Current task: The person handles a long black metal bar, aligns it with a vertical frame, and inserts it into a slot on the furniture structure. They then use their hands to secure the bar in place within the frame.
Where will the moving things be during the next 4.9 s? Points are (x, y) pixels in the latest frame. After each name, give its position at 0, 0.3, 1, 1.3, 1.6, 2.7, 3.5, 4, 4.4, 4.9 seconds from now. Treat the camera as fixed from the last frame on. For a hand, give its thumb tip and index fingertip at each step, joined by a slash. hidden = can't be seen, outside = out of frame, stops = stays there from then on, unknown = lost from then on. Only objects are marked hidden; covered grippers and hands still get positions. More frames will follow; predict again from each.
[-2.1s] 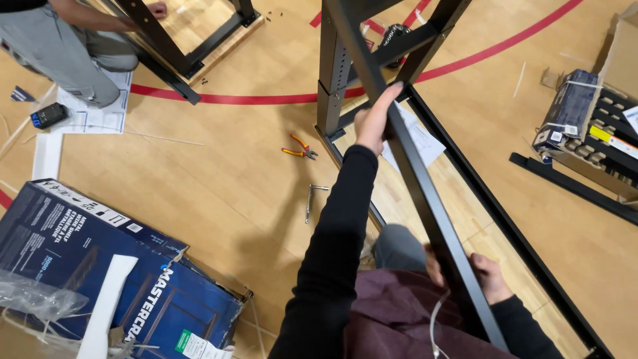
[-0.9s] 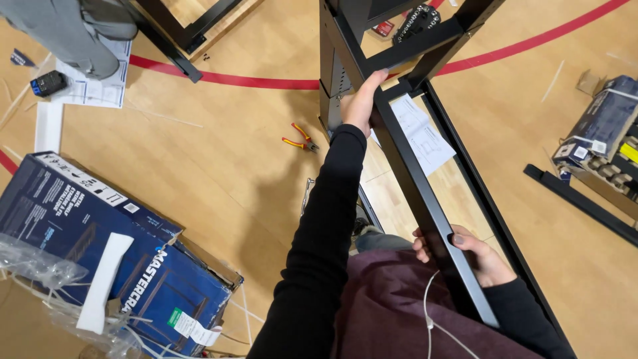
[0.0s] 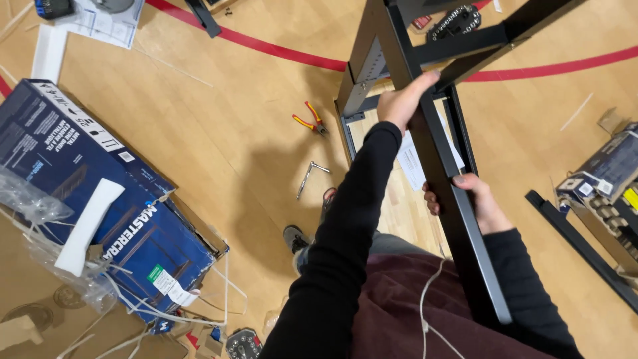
long black metal bar: (441, 170) (433, 154) (422, 133) (427, 126) (421, 121) (409, 115) (426, 120) (431, 111) (424, 111) (420, 106)
left hand: (438, 77)/(409, 93) (444, 67)/(406, 89) (432, 46)/(402, 82) (433, 44)/(403, 79) (430, 39)/(403, 77) outside (372, 23)/(373, 20) (373, 8)/(371, 8) (374, 0)/outside outside
right hand: (454, 182)/(422, 181) (450, 186)/(419, 183) (416, 125)/(403, 140) (428, 125)/(415, 139) (422, 122)/(410, 138) (423, 136)/(398, 152) (436, 142)/(415, 156) (446, 137)/(421, 153) (440, 135)/(417, 151) (435, 135)/(415, 149)

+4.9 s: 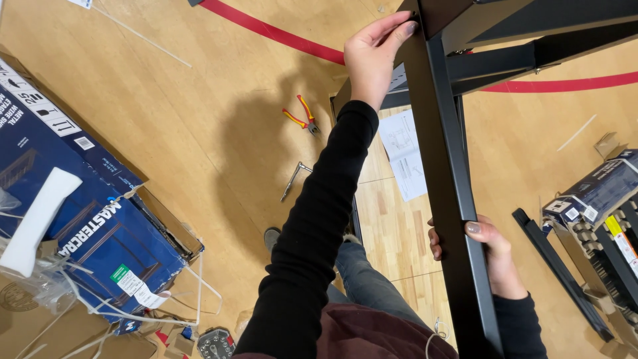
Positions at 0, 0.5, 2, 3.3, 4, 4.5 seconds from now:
long black metal bar: (450, 179) (450, 180) (454, 202) (479, 207) (428, 194) (435, 177)
left hand: (412, 27)/(407, 13) (414, 30)/(414, 9) (410, 14)/(403, 13) (393, 82)/(401, 78) (394, 81)/(405, 86) (397, 91)/(409, 114)
right hand: (467, 228)/(435, 229) (468, 229)/(431, 226) (462, 231)/(434, 225) (498, 250)/(461, 245) (433, 236)/(405, 232) (445, 246)/(411, 228)

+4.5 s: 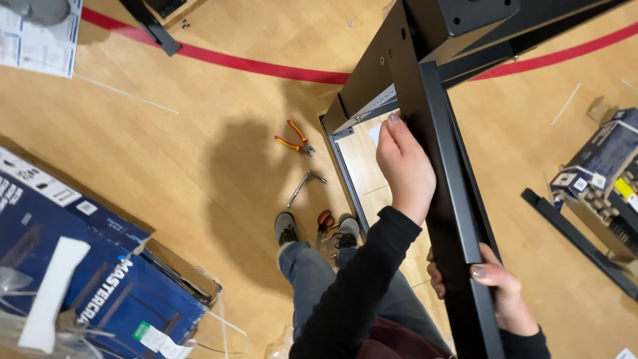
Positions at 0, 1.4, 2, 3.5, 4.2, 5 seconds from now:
long black metal bar: (446, 199) (443, 176) (445, 174) (443, 174) (440, 170) (444, 168)
left hand: (390, 121)/(406, 142) (391, 120)/(403, 145) (394, 124)/(408, 144) (381, 97)/(390, 95) (385, 73)/(382, 66) (386, 61)/(377, 52)
right hand: (472, 272)/(432, 254) (470, 249)/(431, 236) (467, 237)/(441, 215) (465, 229)/(437, 217) (459, 227)/(434, 215) (467, 229)/(440, 213)

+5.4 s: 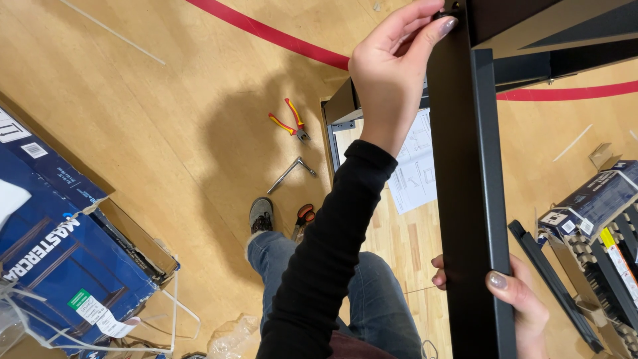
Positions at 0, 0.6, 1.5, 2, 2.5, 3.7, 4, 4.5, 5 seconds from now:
long black metal bar: (473, 189) (471, 190) (467, 189) (465, 189) (464, 187) stops
left hand: (444, 25)/(440, 7) (449, 26)/(445, 9) (436, 25)/(444, 5) (443, 30)/(448, 7) (443, 21)/(443, 2) (432, 24)/(447, 0) (445, 12)/(441, 29) (441, 13)/(438, 29) (437, 15)/(439, 11)
right hand: (490, 279)/(454, 242) (491, 282)/(451, 246) (488, 285)/(450, 245) (488, 286)/(448, 246) (483, 281)/(444, 250) (478, 286)/(439, 256) (477, 285)/(440, 254) (477, 283)/(440, 251) (475, 281)/(438, 249)

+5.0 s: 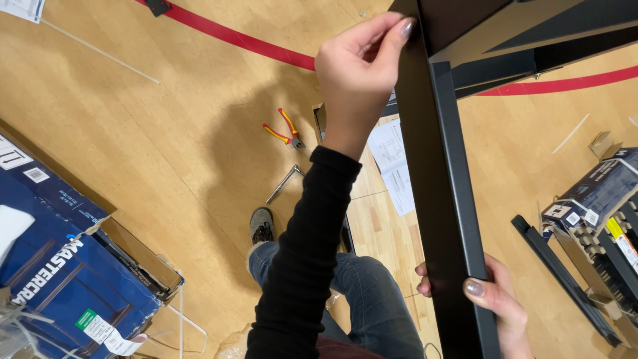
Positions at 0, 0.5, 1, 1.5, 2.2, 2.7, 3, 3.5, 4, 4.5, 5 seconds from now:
left hand: (407, 27)/(409, 22) (398, 39)/(414, 32) (399, 41)/(406, 20) (401, 39)/(417, 27) (417, 25)/(416, 46) (411, 36)/(409, 28) (410, 33)/(409, 20) (410, 32)/(411, 19) (412, 34)/(414, 22) (408, 28)/(409, 22) (408, 30)/(412, 31)
right hand: (466, 287)/(431, 255) (468, 289)/(431, 260) (468, 287)/(431, 262) (468, 288)/(431, 266) (468, 289)/(431, 266) (469, 287)/(433, 264) (471, 287)/(432, 265) (471, 287)/(433, 266) (471, 289)/(434, 261) (467, 286)/(430, 262) (466, 291)/(428, 270)

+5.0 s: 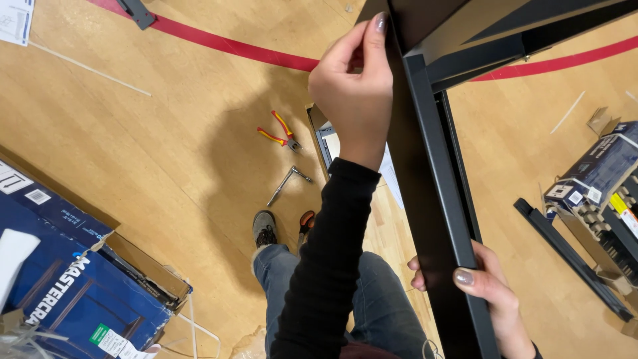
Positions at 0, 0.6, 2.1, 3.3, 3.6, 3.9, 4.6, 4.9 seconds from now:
small black bolt: hidden (385, 15) hidden hidden hidden (375, 19) (370, 19) (365, 20)
left hand: (376, 24)/(381, 23) (377, 28)/(380, 14) (382, 22)/(379, 17) (377, 17)/(372, 15) (375, 21)/(374, 17) (372, 32)/(366, 16) (366, 30)/(361, 15) (368, 37)/(355, 17)
right hand: (456, 280)/(420, 261) (458, 276)/(423, 248) (459, 279)/(424, 252) (454, 271)/(416, 284) (459, 274)/(421, 273) (461, 277)/(428, 273) (460, 277)/(421, 275) (455, 274)/(423, 267)

